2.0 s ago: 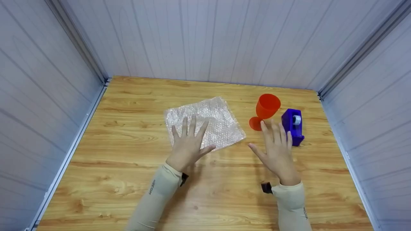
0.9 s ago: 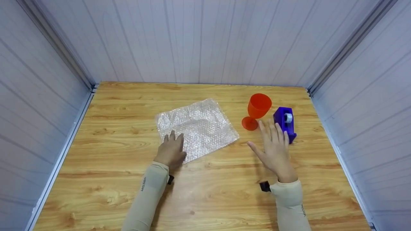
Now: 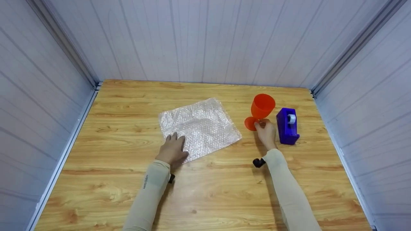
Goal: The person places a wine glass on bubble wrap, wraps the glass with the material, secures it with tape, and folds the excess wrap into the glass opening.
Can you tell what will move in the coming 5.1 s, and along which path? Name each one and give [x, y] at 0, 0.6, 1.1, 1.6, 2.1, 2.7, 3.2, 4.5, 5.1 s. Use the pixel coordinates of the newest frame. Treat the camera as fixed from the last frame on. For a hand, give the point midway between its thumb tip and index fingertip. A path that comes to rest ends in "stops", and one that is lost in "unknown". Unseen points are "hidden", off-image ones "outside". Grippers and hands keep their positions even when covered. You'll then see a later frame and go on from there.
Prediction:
orange plastic wine glass: [260, 111] [262, 111] [265, 103] [270, 111] [263, 116] [235, 118] [209, 122] [196, 131] [197, 131]
clear bubble wrap sheet: [200, 129] [199, 130] [201, 129] [216, 136] [223, 139] stops
left hand: [183, 144] [183, 144] [184, 144] [197, 149] [203, 151] [189, 137] [183, 139] [187, 127] [188, 127]
right hand: [255, 121] [252, 118] [255, 113] [259, 125] [256, 132] [231, 136] [208, 140] [196, 145] [196, 131]

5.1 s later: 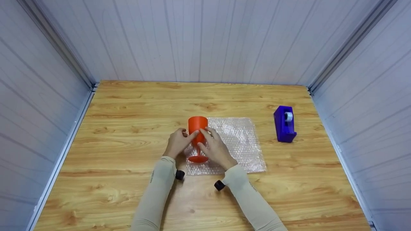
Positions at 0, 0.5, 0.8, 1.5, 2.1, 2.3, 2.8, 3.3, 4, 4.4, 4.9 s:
orange plastic wine glass: [198, 135] [199, 134] [200, 135] [203, 134] [206, 135] [207, 134] [208, 135] [209, 135] [211, 135] stops
left hand: [190, 130] [193, 128] [194, 126] [197, 125] [195, 124] [196, 125] [198, 125] [200, 125] [204, 124] [204, 125] [208, 125]
right hand: [197, 134] [201, 134] [202, 133] [203, 132] [208, 130] [209, 131] [211, 131] [212, 130] [214, 131] stops

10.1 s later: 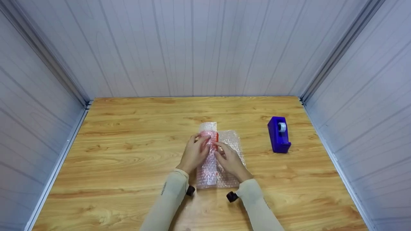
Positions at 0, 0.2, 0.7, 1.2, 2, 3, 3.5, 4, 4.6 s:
right hand: [212, 146] [212, 146] [213, 147] [213, 146] [216, 146] [218, 146] stops

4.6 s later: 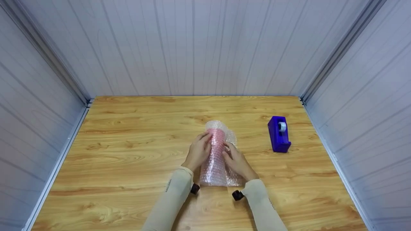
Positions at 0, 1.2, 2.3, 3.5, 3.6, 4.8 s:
orange plastic wine glass: [216, 147] [218, 147] [221, 147] [224, 148] stops
left hand: [209, 135] [213, 138] [220, 138] [222, 139] [223, 139] [228, 140]
right hand: [221, 146] [221, 145] [225, 145] [227, 143] [228, 143] [232, 145]

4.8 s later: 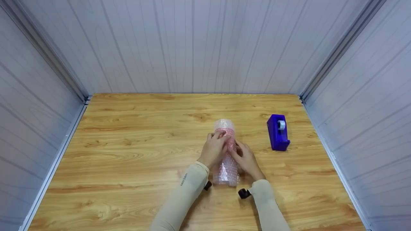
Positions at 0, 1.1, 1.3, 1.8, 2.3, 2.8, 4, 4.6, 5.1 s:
orange plastic wine glass: [226, 147] [227, 147] [227, 147] [225, 146] [223, 146] [220, 146] [214, 146] stops
clear bubble wrap sheet: [226, 153] [227, 153] [227, 153] [225, 153] [223, 153] [222, 152] [215, 153] stops
left hand: [227, 138] [227, 138] [227, 138] [225, 138] [221, 138] [213, 137] [207, 140] [208, 138] [212, 141]
right hand: [231, 143] [231, 142] [231, 142] [230, 142] [227, 142] [225, 140] [216, 144] [213, 146] [212, 147]

